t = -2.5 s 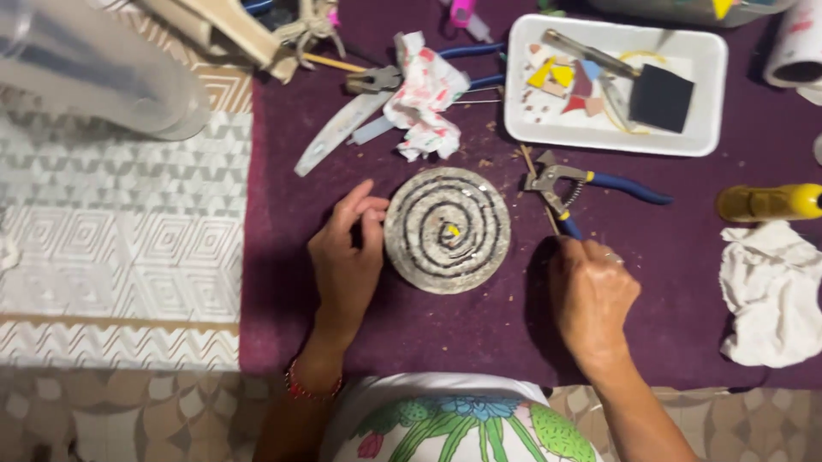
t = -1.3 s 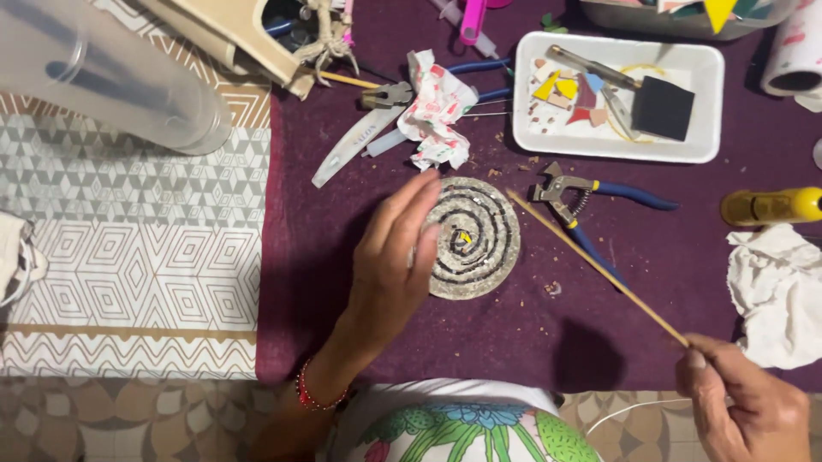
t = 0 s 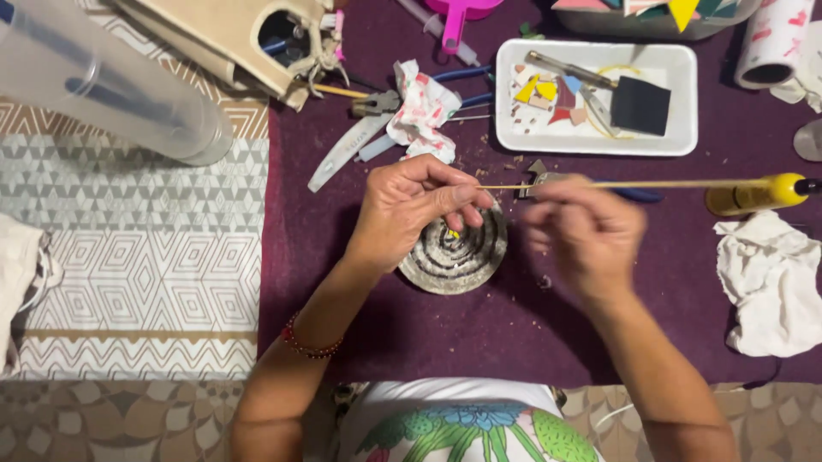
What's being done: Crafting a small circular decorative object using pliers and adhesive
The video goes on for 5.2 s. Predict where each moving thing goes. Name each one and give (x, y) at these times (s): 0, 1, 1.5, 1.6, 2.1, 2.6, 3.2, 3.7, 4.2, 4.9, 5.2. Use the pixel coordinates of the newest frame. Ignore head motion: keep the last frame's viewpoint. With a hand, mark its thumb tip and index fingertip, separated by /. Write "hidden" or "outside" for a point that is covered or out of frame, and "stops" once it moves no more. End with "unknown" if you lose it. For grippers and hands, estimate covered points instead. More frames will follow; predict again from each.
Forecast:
long wooden skewer: (604, 185) (523, 269) (517, 267) stops
left hand: (475, 191)/(474, 187) (404, 174)/(415, 123) (409, 174)/(421, 131) (409, 173)/(420, 130) (411, 173)/(424, 131) (415, 176)/(420, 127) (415, 175)/(422, 130) (415, 172)/(424, 131) (413, 168)/(423, 130) stops
right hand: (550, 203)/(538, 198) (464, 211)/(465, 202) (455, 206)/(474, 225) stops

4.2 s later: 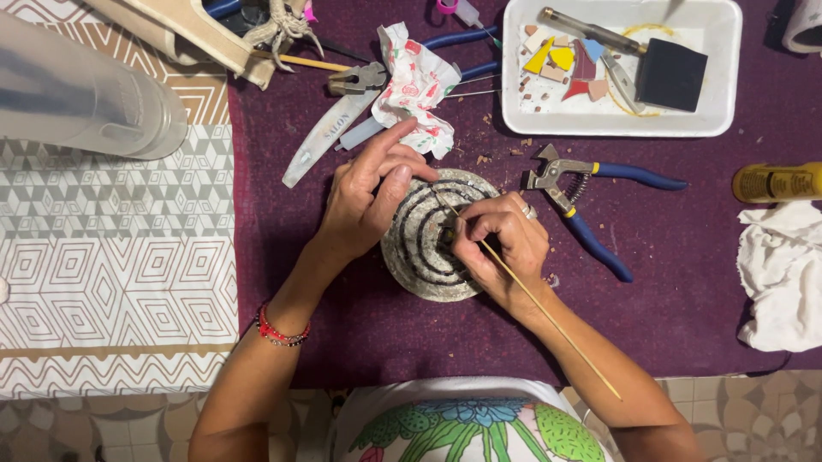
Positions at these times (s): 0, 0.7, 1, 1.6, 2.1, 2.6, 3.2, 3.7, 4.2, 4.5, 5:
long wooden skewer: (527, 291) (521, 289) (525, 292) (526, 294) (523, 291) (544, 302) (616, 274) (559, 161) (511, 192) stops
clear plastic glue syringe: (362, 132) (362, 132) (362, 132) (362, 132) (362, 132) (362, 132) (362, 132) (362, 132) (366, 78) (370, 25) (432, 162)
crumpled white paper towel with red print: (415, 89) (415, 89) (415, 89) (415, 89) (415, 89) (415, 89) (415, 89) (415, 89) (424, 86) (371, 82) (371, 82)
left hand: (406, 172)/(417, 121) (404, 168)/(416, 121) (405, 168)/(416, 121) (403, 168)/(415, 121) (401, 165)/(417, 123) (358, 190)/(363, 139) (356, 213)/(361, 203) (328, 148)/(319, 115) (366, 116)/(410, 45) (308, 61)/(334, 11) (435, 188)/(367, 104)
right hand: (454, 217)/(475, 239) (454, 216)/(472, 238) (457, 214)/(475, 236) (456, 216)/(474, 238) (453, 215)/(471, 238) (457, 225)/(480, 246) (541, 205)/(546, 196) (570, 216)/(570, 183) (552, 202)/(550, 192) (503, 194)/(486, 153) (441, 161)/(442, 163)

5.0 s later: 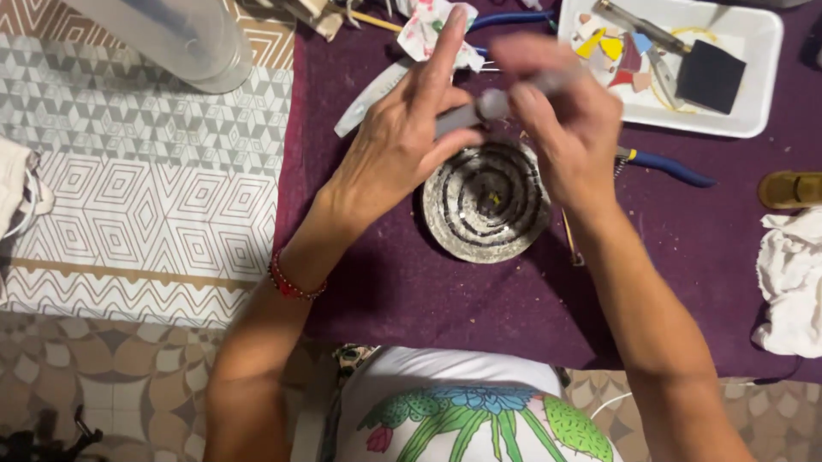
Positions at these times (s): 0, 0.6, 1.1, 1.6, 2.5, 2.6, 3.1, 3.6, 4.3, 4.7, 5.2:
clear plastic glue syringe: (495, 105) (641, 194) (447, 316) (414, 296) (420, 239) (421, 237) (422, 233) (421, 240) (420, 244) (422, 246) (428, 252)
left hand: (484, 143)/(455, 29) (409, 216)/(436, 196) (379, 157)/(351, 113) (414, 173)/(392, 130) (396, 169)/(400, 135) (396, 169)/(402, 137) (397, 169)/(406, 140) stops
right hand: (516, 89)/(512, 97) (674, 198)/(668, 190) (441, 428)/(429, 347) (415, 389)/(415, 335) (388, 295)/(386, 277) (390, 292)/(388, 277) (395, 289)/(392, 275) (395, 296)/(393, 283) (395, 301)/(395, 284) (399, 304)/(403, 288) (410, 310)/(417, 298)

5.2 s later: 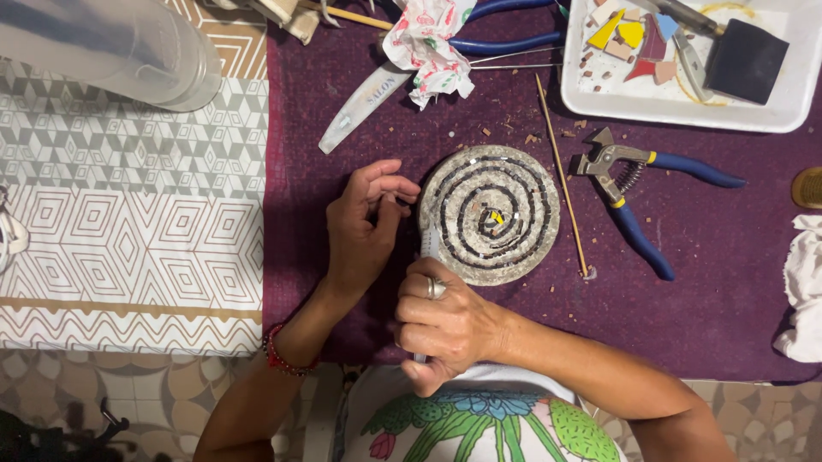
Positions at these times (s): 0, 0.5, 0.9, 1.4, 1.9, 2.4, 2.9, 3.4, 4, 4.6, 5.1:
clear plastic glue syringe: (426, 287) (429, 294) (433, 301) (437, 313) (450, 335) (397, 288) (352, 165) (393, 142) (403, 158) (394, 159) (394, 159)
left hand: (389, 192)/(398, 165) (389, 193)/(397, 166) (383, 202)/(400, 165) (383, 201)/(401, 165) (404, 297)/(427, 274) (384, 290)/(408, 270) (356, 190)/(351, 132) (390, 164)/(412, 128) (399, 166)/(412, 131) (502, 152)/(519, 131) (521, 191)/(534, 185)
right hand: (407, 365)/(415, 341) (410, 371)/(423, 350) (417, 374)/(431, 357) (429, 390)/(439, 370) (443, 446)/(457, 417) (440, 348)/(443, 334) (573, 220)/(582, 203) (651, 83)/(647, 73) (611, 63)/(606, 53) (597, 67)/(598, 77) (535, 183)/(532, 179)

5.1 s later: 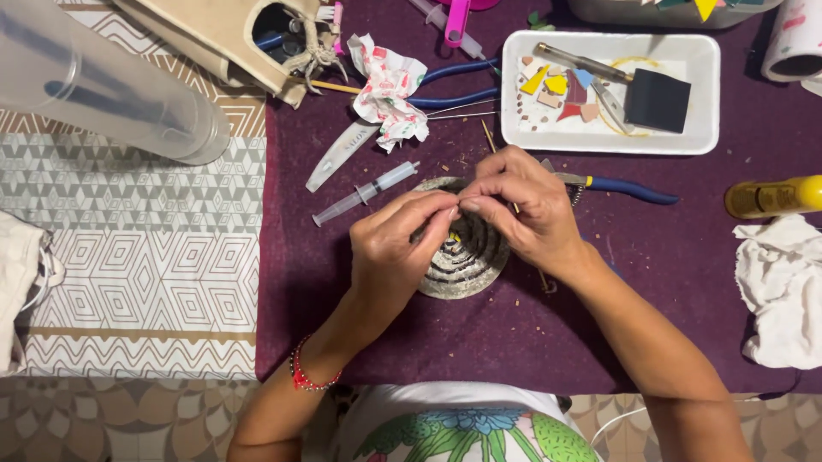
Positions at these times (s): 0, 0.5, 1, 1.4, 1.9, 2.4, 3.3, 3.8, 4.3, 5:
tiny dark mosaic tile piece: (459, 201) (456, 222) (446, 214) (442, 225) (394, 226) (397, 230) (400, 227) hidden hidden hidden
left hand: (452, 204)/(458, 198) (455, 217)/(448, 215) (433, 220)/(430, 211) (435, 224)/(426, 218) (389, 229)/(364, 217) (394, 231)/(372, 221) (396, 233)/(376, 211) (385, 249)/(389, 229) (378, 253)/(392, 226) (373, 254)/(391, 220)
right hand: (465, 199)/(463, 197) (464, 219)/(458, 213) (460, 215)/(457, 214) (450, 218)/(446, 219) (486, 158)/(484, 148) (467, 171)/(465, 163) stops

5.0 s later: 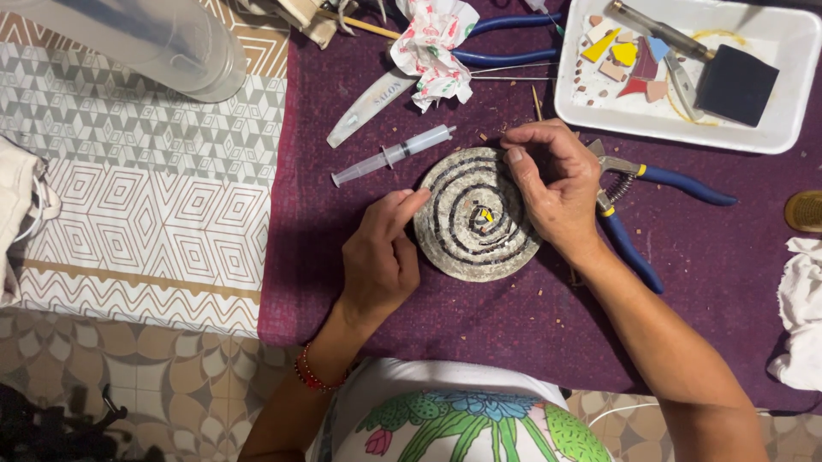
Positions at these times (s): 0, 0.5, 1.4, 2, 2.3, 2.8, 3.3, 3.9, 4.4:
crumpled white paper towel with red print: (434, 49) (434, 49) (434, 49) (434, 49) (440, 36) (453, 37) (443, 47) (430, 54) (430, 54)
tiny dark mosaic tile piece: hidden hidden hidden hidden hidden hidden hidden (464, 208) (449, 214)
left hand: (397, 224)/(422, 188) (402, 223)/(422, 193) (398, 222)/(421, 195) (390, 180)/(391, 125) (421, 75)/(456, 34) (443, 60)/(459, 54) (450, 58)/outside (459, 219)/(461, 200) (447, 219)/(447, 218)
right hand: (510, 146)/(511, 136) (510, 147)/(510, 135) (510, 147)/(511, 135) (511, 145)/(511, 136) (528, 143)/(540, 121) (634, 74)/(634, 64) (587, 86)/(589, 82) (471, 210)/(466, 206) (462, 224)/(451, 205)

